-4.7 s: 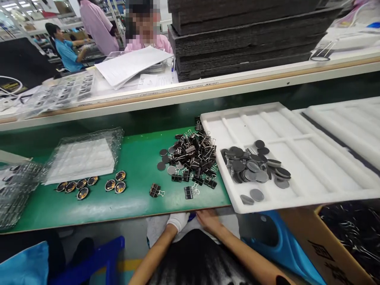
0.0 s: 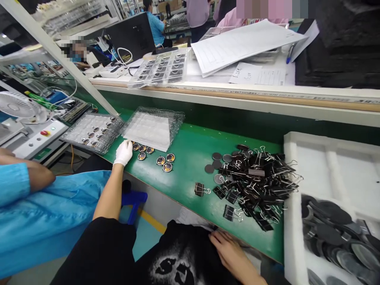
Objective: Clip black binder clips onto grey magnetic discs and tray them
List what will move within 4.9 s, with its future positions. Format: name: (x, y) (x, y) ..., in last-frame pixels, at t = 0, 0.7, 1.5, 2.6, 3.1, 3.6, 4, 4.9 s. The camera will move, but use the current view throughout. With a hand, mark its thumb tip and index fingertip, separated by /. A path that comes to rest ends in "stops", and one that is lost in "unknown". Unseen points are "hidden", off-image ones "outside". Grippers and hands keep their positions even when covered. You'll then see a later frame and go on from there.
grey magnetic disc: hidden hidden hidden hidden outside (283, 208) (208, 183) (241, 222)
black binder clip: (201, 190) (201, 190) (201, 190) (201, 190) (201, 190) (201, 190) (208, 195) (226, 208)
round black and gold part: (129, 144) (138, 145) (149, 147) stops
round black and gold part: (142, 148) (156, 150) (175, 153) stops
round black and gold part: (150, 150) (164, 152) (184, 156) (189, 157) stops
round black and gold part: (167, 167) (167, 167) (167, 167) (167, 167) (167, 167) (190, 168) hidden hidden
left hand: (133, 142)/(130, 140) (175, 165)/(171, 154) (196, 176)/(188, 169) (187, 170)/(188, 172) (192, 175)/(191, 159) (191, 176)/(194, 166) (206, 186)/(205, 177) (222, 196)/(213, 203)
right hand: (218, 244)/(204, 239) (184, 180)/(182, 170) (205, 194)/(211, 185) (206, 202)/(203, 188) outside (291, 215)/(283, 206) (216, 197)/(207, 188) (236, 225)/(234, 215)

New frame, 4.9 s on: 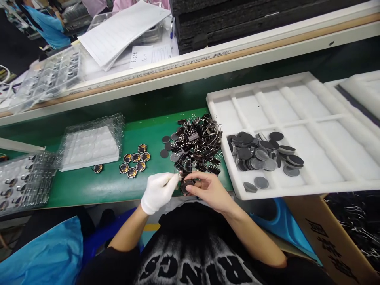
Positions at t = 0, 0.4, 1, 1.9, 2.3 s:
grey magnetic disc: (189, 185) (197, 192) (205, 176) (223, 191) (212, 202)
black binder clip: (183, 181) (190, 183) (194, 180) (221, 194) (208, 205)
black binder clip: hidden hidden hidden (192, 174) (196, 194)
left hand: (173, 174)/(171, 184) (185, 193)/(170, 191) (188, 189)/(182, 198) (192, 175)/(186, 184) (192, 197)/(180, 196)
right hand: (186, 191)/(184, 184) (196, 194)/(194, 187) (203, 175)/(204, 169) (223, 185)/(217, 181) (207, 202)/(201, 197)

